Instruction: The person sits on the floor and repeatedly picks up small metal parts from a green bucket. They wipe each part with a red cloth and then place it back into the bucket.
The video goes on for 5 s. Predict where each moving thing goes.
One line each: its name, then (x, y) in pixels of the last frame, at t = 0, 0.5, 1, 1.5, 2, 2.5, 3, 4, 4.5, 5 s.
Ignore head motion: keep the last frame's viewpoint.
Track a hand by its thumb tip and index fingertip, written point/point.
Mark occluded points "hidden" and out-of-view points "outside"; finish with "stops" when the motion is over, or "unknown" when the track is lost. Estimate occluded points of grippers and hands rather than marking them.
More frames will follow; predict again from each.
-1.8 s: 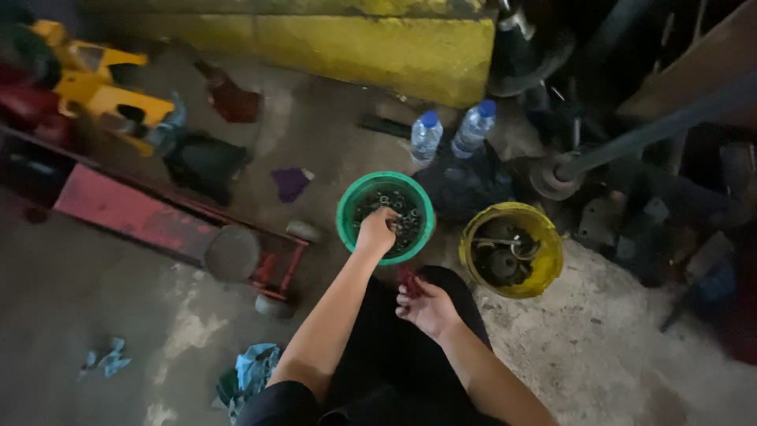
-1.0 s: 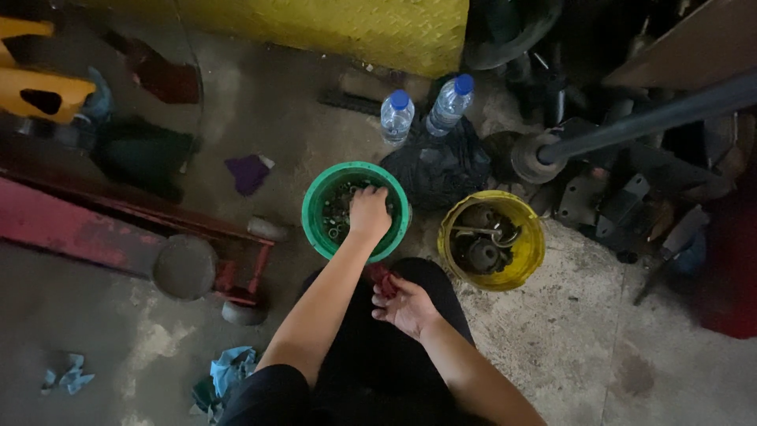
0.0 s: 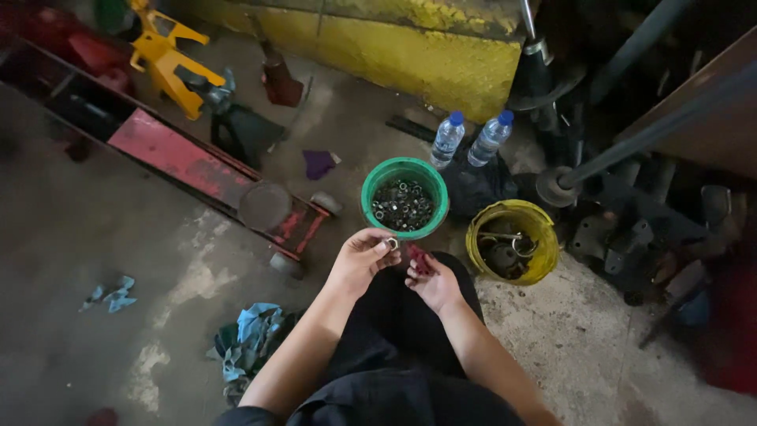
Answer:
red cloth: (420, 259) (413, 281) (422, 281) (424, 286) (426, 280) (422, 301) (416, 295) (426, 274) (417, 253) (413, 251)
small metal nut: (392, 244) (407, 269) (410, 273) (403, 273) (401, 276) (405, 277) (402, 274) (406, 250) (397, 224) hidden
left hand: (385, 244)/(389, 236) (403, 274)/(405, 261) (406, 283)/(410, 264) (402, 284)/(399, 265) (395, 275)/(399, 276) (402, 286)/(404, 273) (400, 280)/(402, 269) (404, 257)/(409, 243) (401, 230)/(401, 223) (411, 205)/(418, 191)
right hand: (429, 254)/(415, 250) (418, 271)/(412, 260) (425, 271)/(414, 263) (418, 285)/(415, 275) (432, 300)/(408, 283) (427, 294)/(412, 275) (417, 302)/(410, 280) (436, 268)/(413, 257) (427, 250)/(416, 250) (421, 246)/(411, 244)

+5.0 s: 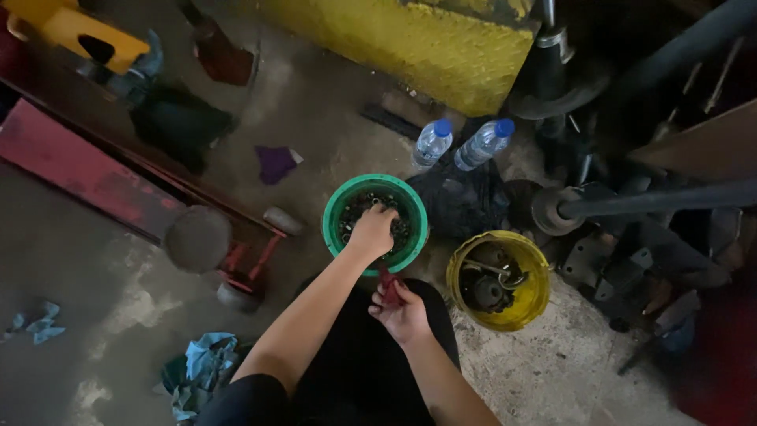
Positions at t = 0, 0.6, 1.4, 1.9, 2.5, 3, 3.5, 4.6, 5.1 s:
red cloth: (389, 288) (387, 292) (393, 276) (396, 326) (391, 356) (407, 338) (412, 344) (397, 384) (412, 348)
small metal nut: hidden hidden (358, 292) (372, 326) (373, 338) (378, 358) (391, 378) (380, 355) (384, 362)
left hand: (387, 233)/(395, 217) (398, 227)/(393, 217) (345, 293)/(357, 285) (368, 330)/(373, 320) (367, 340)/(371, 335) (376, 365)/(377, 348) (382, 384)/(388, 373) (371, 352)/(372, 353) (379, 372)/(377, 352)
right hand: (397, 282)/(386, 277) (396, 282)/(386, 279) (402, 273)/(393, 264) (398, 330)/(400, 310) (403, 367)/(387, 355) (412, 340)/(410, 315) (412, 340)/(407, 321) (405, 390)/(395, 392) (407, 347)/(406, 327)

